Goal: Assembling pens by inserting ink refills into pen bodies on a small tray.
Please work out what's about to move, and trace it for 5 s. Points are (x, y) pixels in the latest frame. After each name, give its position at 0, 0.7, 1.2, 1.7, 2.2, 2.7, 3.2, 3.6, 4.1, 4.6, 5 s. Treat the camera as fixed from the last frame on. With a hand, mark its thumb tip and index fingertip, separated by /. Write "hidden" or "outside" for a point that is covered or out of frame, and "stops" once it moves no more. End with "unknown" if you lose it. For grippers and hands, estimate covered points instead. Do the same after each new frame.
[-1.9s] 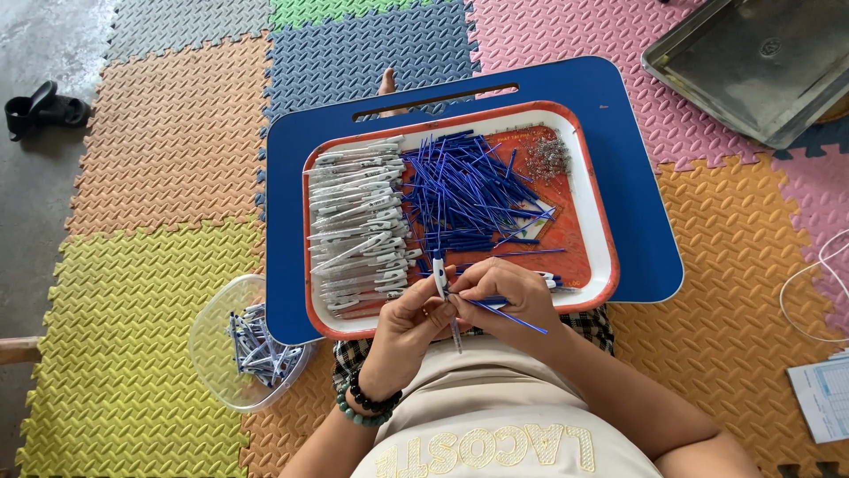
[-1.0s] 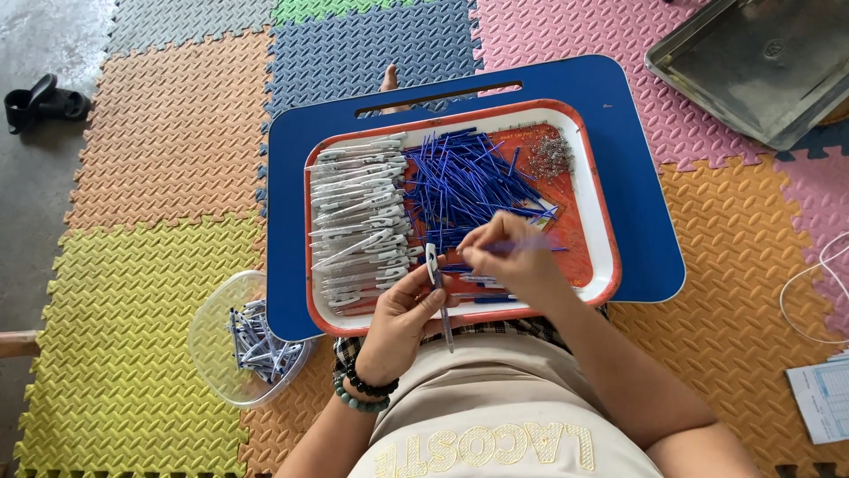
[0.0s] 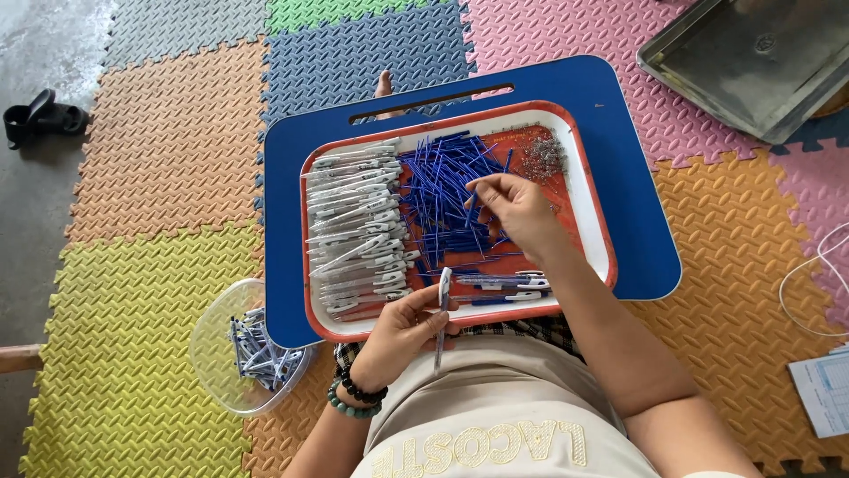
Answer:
blue ink refill: (478, 193) (443, 257) (448, 258) (527, 187) (573, 117) (581, 134) (590, 177) (505, 239) (498, 265) (498, 279) (488, 290)
clear pen with white clip: (442, 316) (407, 310) (400, 324) (349, 263) (353, 247) hidden hidden hidden hidden hidden hidden
clear pen with white clip: (504, 280) (504, 280) (504, 280) (504, 280) (504, 280) (504, 280) (509, 280) (443, 269) (440, 276) stops
left hand: (443, 314)/(444, 284) (404, 289)/(417, 285) (397, 302)/(415, 299) (354, 268)/(338, 236) (344, 248)/(354, 231) (442, 271)/(447, 268) (489, 278)/(509, 269) (439, 272)/(440, 239) (439, 282)/(438, 246) stops
right hand: (480, 181)/(472, 186) (458, 241)/(442, 234) (465, 237)/(440, 241) (502, 206)/(503, 198) (555, 118)/(546, 136) (557, 133)/(551, 141) (564, 175)/(569, 175) (471, 256)/(482, 240) (449, 271)/(456, 263) (449, 275)/(454, 272) (446, 274)/(448, 274)

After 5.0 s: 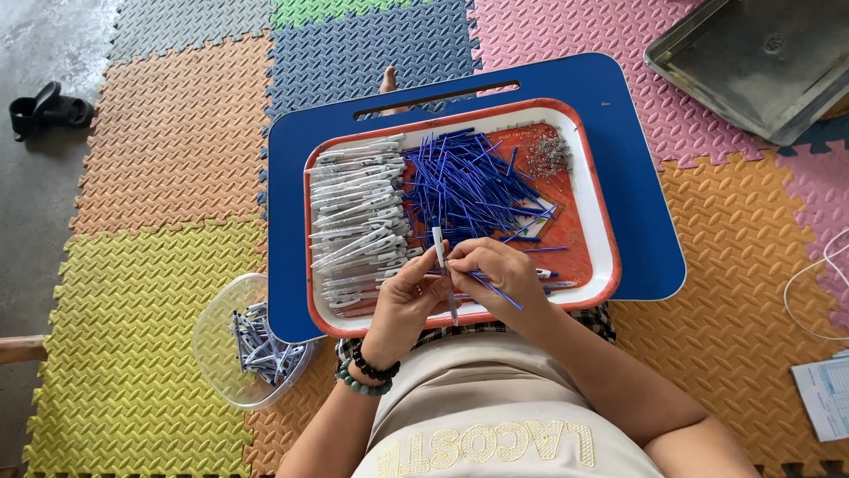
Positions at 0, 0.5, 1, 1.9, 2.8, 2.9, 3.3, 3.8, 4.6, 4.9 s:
blue ink refill: (492, 288) (506, 216) (541, 166) (453, 229) (493, 212) (531, 179) (588, 124) (581, 159) (551, 214) (489, 258)
clear pen with white clip: (444, 275) (455, 291) (440, 312) (429, 308) (347, 254) (339, 231) (356, 228) hidden hidden hidden
clear pen with white clip: (507, 274) (507, 274) (507, 274) (507, 274) (507, 274) (507, 274) (507, 274) (507, 274) (449, 283) (440, 287)
left hand: (448, 279)/(442, 241) (453, 295)/(453, 259) (438, 315)/(443, 282) (426, 304)/(431, 263) (347, 249)/(318, 209) (338, 236)/(336, 218) (350, 229)/(354, 220) (471, 271)/(481, 267) (452, 270)/(449, 253) (441, 287)/(434, 255)
right hand: (450, 272)/(452, 272) (453, 231)/(462, 241) (501, 165)/(497, 175) (454, 228)/(448, 236) (498, 199)/(494, 207) (540, 166)/(534, 175) (587, 120)/(580, 131) (577, 157)/(569, 169) (517, 224)/(518, 219) (454, 277)/(462, 264)

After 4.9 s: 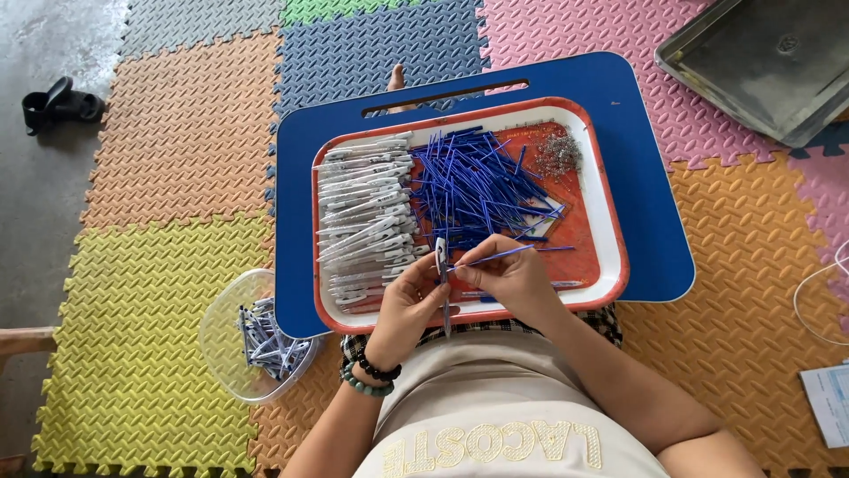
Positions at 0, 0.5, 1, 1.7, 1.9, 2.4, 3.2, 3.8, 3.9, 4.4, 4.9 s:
blue ink refill: (494, 258) (495, 278) (496, 286) (507, 241) (503, 236) (545, 185) (446, 259) (455, 260) (457, 259) (598, 140) (603, 127)
clear pen with white clip: (444, 285) (447, 286) (448, 288) (450, 293) (456, 298) (451, 315) (420, 300) (410, 328) (410, 327) (376, 296) (384, 299)
left hand: (445, 286)/(438, 253) (451, 291)/(443, 259) (452, 292)/(442, 259) (452, 293)/(447, 263) (458, 300)/(454, 268) (453, 315)/(455, 284) (417, 276)/(429, 270) (412, 300)/(426, 296) (412, 301)/(422, 295) (362, 285)/(346, 293) (379, 281)/(370, 293)
right hand: (459, 276)/(467, 263) (457, 282)/(466, 278) (454, 284)/(462, 284) (465, 254)/(473, 248) (458, 243)/(463, 249) (506, 170)/(500, 175) (451, 255)/(436, 269) (472, 241)/(458, 246) (463, 247)/(456, 253) (595, 136)/(596, 136) (593, 127)/(589, 132)

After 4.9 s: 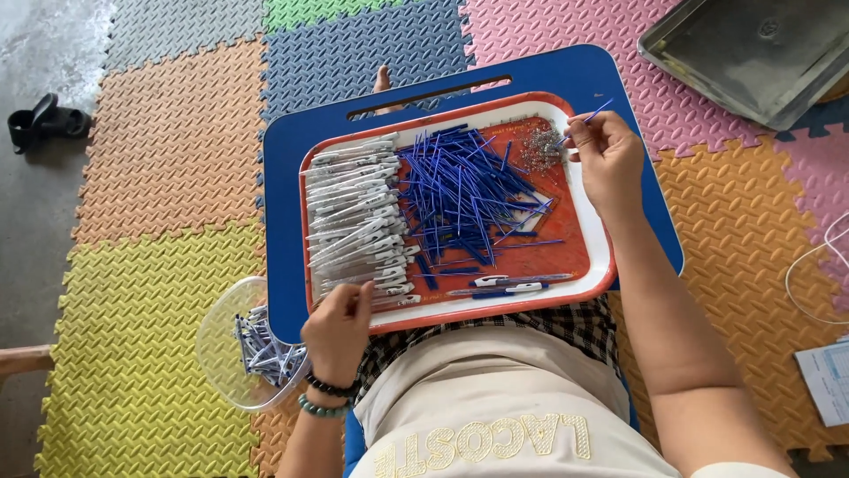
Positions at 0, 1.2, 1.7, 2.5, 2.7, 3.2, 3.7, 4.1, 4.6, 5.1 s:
blue ink refill: (586, 121) (506, 244) (489, 277) (487, 289) (488, 305) (494, 241) (537, 195) (481, 207) (452, 247) (493, 212)
clear pen with white clip: (521, 279) (436, 268) (436, 292) (438, 285) (441, 285) (448, 314) (432, 328) (426, 317) (424, 330) (385, 308)
left hand: (371, 285)/(364, 297) (415, 261)/(405, 250) (414, 265)/(424, 243) (422, 262)/(427, 242) (424, 262)/(428, 241) (436, 279)/(445, 266) (431, 294)/(439, 275) (418, 275)/(423, 243) (421, 284)/(435, 271) (354, 269)/(357, 250)
right hand: (576, 120)/(573, 126) (472, 263)/(476, 255) (445, 289)/(454, 282) (442, 285)/(448, 286) (442, 286)/(448, 292) (445, 256)/(448, 260) (493, 180)/(486, 190) (450, 221)/(465, 170) (469, 217)/(456, 225) (496, 206)/(488, 207)

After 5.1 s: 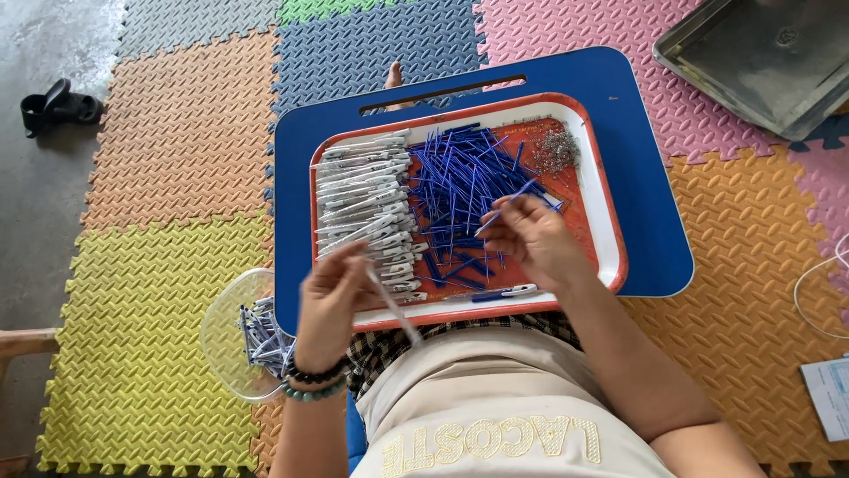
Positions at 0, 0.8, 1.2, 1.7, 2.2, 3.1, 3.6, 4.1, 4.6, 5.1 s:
blue ink refill: (504, 208) (614, 133) (580, 169) (614, 177) (517, 262) (518, 292) (515, 244) (513, 204) (523, 179) (470, 228)
clear pen with white clip: (391, 300) (368, 294) (372, 294) hidden hidden hidden hidden hidden hidden hidden
clear pen with white clip: (494, 293) (494, 293) (501, 291) (494, 262) (460, 279) (461, 284) (453, 288) (459, 309) (443, 314) (452, 309)
left hand: (361, 260)/(366, 241) (343, 281)/(333, 285) (488, 298)/(499, 292) (493, 257)/(500, 251) (454, 283)/(451, 247) (463, 289)/(452, 250) (454, 284)/(450, 252) (460, 307)/(463, 274) (447, 308)/(445, 267) (453, 293)/(450, 259)
right hand: (508, 202)/(499, 204) (606, 136)/(599, 133) (572, 183)/(564, 185) (604, 186)/(589, 193) (472, 278)/(479, 268) (465, 274)/(475, 276) (475, 257)/(480, 243) (476, 214)/(474, 220) (492, 189)/(494, 182) (470, 225)/(464, 233)

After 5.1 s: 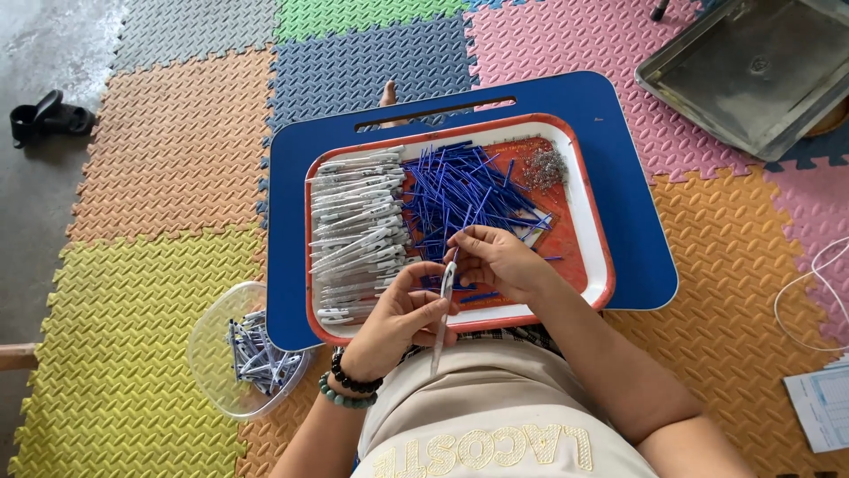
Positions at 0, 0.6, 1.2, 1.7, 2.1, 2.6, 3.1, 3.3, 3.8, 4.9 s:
blue ink refill: (460, 236) (553, 157) (588, 136) (607, 186) (620, 190) (618, 190) (619, 196) (636, 188) (648, 182) (577, 257)
clear pen with white clip: (443, 316) (345, 243) (357, 240) hidden hidden hidden hidden hidden hidden hidden
bunch of white and blue pens: (263, 353) (263, 353) (263, 353) (263, 353) (254, 330) (252, 328) (178, 363) (160, 361) (455, 242) (506, 261)
left hand: (443, 301)/(440, 267) (329, 226)/(323, 232) (316, 221)/(313, 229) (228, 359)/(226, 356) (309, 346)/(263, 312) (284, 339)/(266, 328) (172, 350)/(168, 352) (147, 352)/(148, 349) (450, 289)/(456, 233) (412, 308)/(413, 291)
right hand: (460, 233)/(454, 242) (542, 156)/(541, 165) (576, 134)/(571, 145) (613, 173)/(605, 178) (630, 174)/(622, 181) (626, 176)/(618, 181) (635, 183)/(620, 182) (632, 181)/(626, 186) (640, 180)/(630, 186) (579, 257)/(569, 250)

